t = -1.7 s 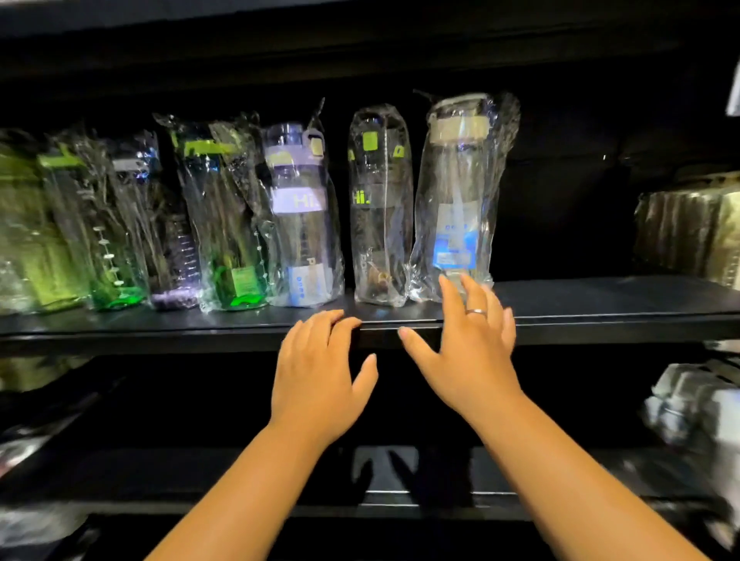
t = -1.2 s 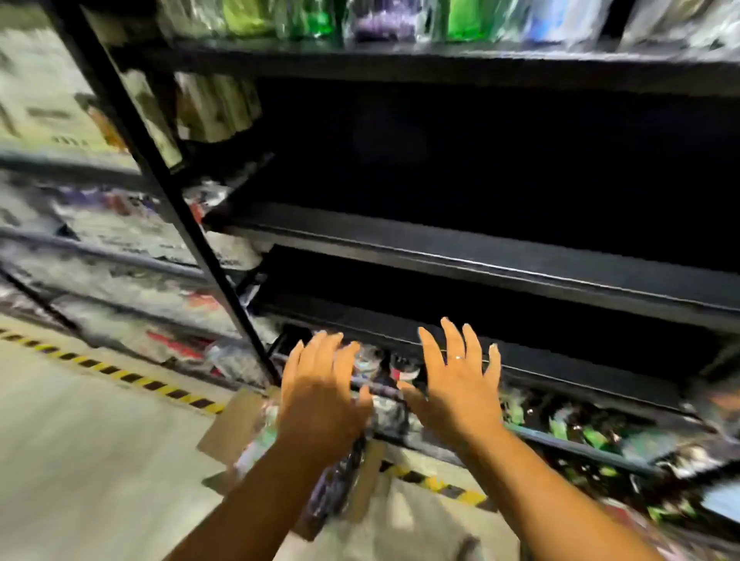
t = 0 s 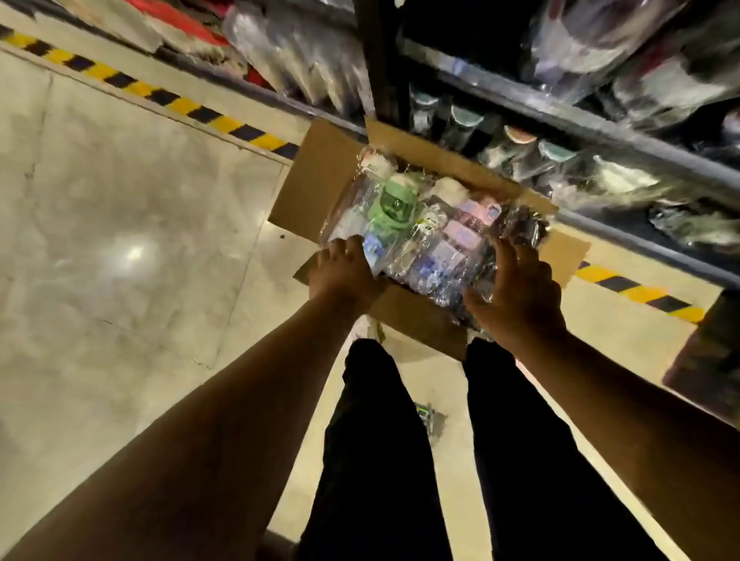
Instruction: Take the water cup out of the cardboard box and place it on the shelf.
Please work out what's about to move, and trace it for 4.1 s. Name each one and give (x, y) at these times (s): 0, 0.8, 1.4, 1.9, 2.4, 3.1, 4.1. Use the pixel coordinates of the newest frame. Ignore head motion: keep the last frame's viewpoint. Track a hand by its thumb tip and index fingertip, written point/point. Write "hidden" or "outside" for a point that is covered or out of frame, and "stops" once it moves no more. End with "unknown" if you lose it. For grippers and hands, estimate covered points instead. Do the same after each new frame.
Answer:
green bottle with rabbit charm: (390, 217) (393, 217) (437, 241) (584, 301) hidden hidden hidden
tall smoky black bottle: (512, 241) (503, 258) (507, 272) (700, 385) hidden hidden hidden
left hand: (388, 276)/(355, 235) (397, 254)/(362, 213) (445, 279)/(414, 243) (574, 382)/(553, 282) unknown
right hand: (467, 284)/(499, 233) (462, 293)/(506, 275) (472, 282)/(513, 278) (613, 405)/(664, 366) unknown

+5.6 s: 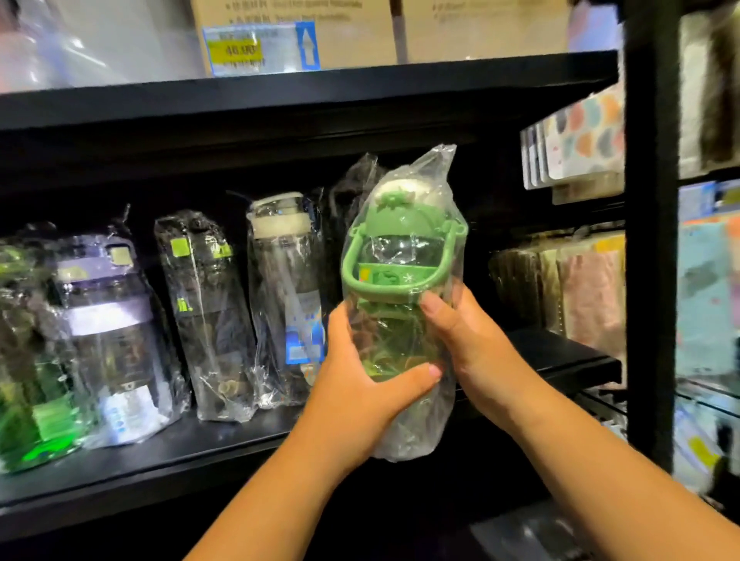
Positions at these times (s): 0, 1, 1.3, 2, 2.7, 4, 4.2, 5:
green bottle with rabbit charm: (402, 312) (449, 282) (448, 281) (455, 282) stops
left hand: (442, 377)/(381, 298) (418, 393)/(404, 377) (418, 394)/(404, 376) (397, 479)/(369, 413) outside outside outside outside
right hand: (408, 303)/(406, 267) (423, 283)/(479, 244) (422, 283)/(480, 248) (423, 419)/(460, 361) outside outside outside outside

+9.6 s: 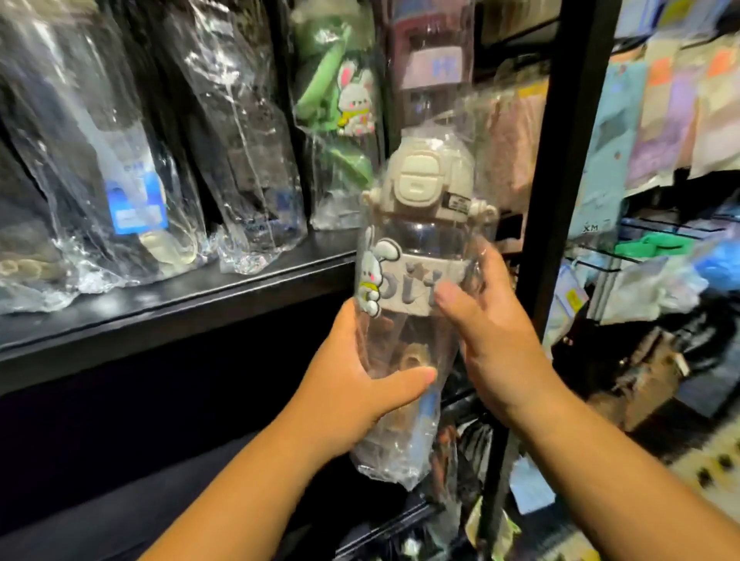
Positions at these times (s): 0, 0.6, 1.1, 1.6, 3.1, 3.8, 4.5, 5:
cream-lidded bottle with rabbit charm: (414, 303) (433, 364) (429, 341) (435, 316) (424, 369) stops
left hand: (430, 378)/(399, 297) (402, 412)/(394, 378) (369, 444)/(364, 424) (365, 447)/(361, 430) outside outside unknown
right hand: (420, 299)/(444, 229) (415, 372)/(457, 316) (402, 371)/(460, 319) (412, 359)/(453, 328) outside/(199, 559) outside outside outside

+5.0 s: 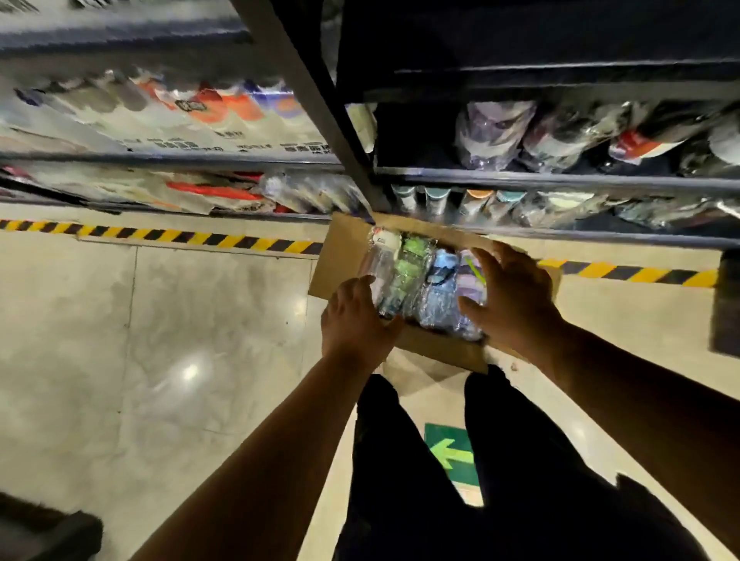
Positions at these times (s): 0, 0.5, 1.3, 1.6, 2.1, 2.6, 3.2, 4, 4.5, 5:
clear bottle with white lid and orange lettering: (379, 260) (379, 260) (387, 272) (398, 281) (404, 302) (399, 336) hidden hidden hidden hidden
purple bottle with green strap: (469, 289) (469, 289) (464, 290) (465, 290) (452, 309) (515, 425) hidden hidden hidden hidden
left hand: (398, 313)/(366, 274) (373, 293)/(356, 267) (398, 293)/(376, 267) (407, 300)/(388, 274) (414, 330)/(395, 290) (394, 406)/(377, 296) unknown
right hand: (457, 293)/(475, 247) (429, 339)/(451, 314) (447, 321)/(480, 306) (442, 307)/(482, 301) (432, 335)/(447, 322) (429, 520)/(484, 410) unknown

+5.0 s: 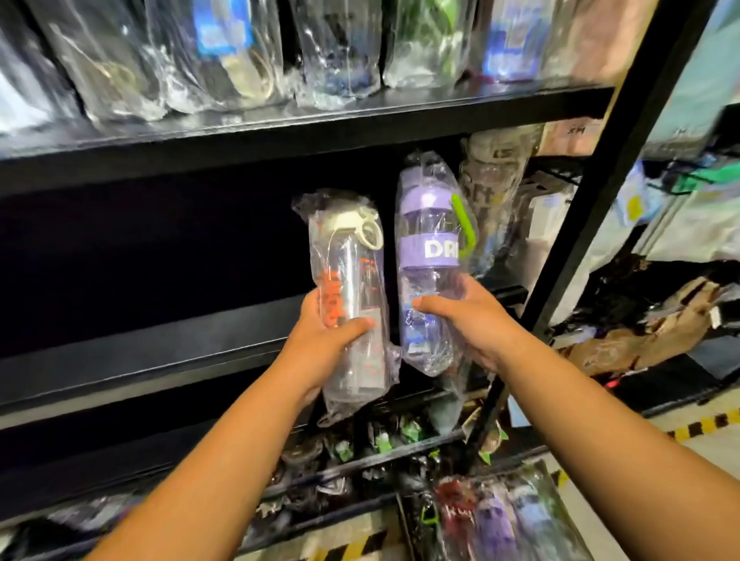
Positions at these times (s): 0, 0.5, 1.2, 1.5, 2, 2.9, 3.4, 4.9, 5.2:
clear bottle with white lid and orange lettering: (351, 301) (351, 253) (352, 249) (345, 229) (357, 218) (361, 216) (363, 215) hidden hidden
purple bottle with green strap: (429, 266) (418, 217) (421, 222) (422, 219) (423, 219) (424, 215) (420, 213) hidden hidden
left hand: (370, 322)/(346, 285) (370, 269)/(357, 251) (363, 269)/(338, 254) (370, 256)/(334, 255) (392, 266)/(349, 267) (387, 286)/(348, 279) (378, 402)/(335, 368) outside outside
right hand: (410, 301)/(426, 277) (396, 251)/(429, 231) (406, 266)/(454, 235) (407, 271)/(447, 237) (409, 273)/(446, 239) (408, 275)/(447, 238) (418, 410)/(419, 351) outside outside

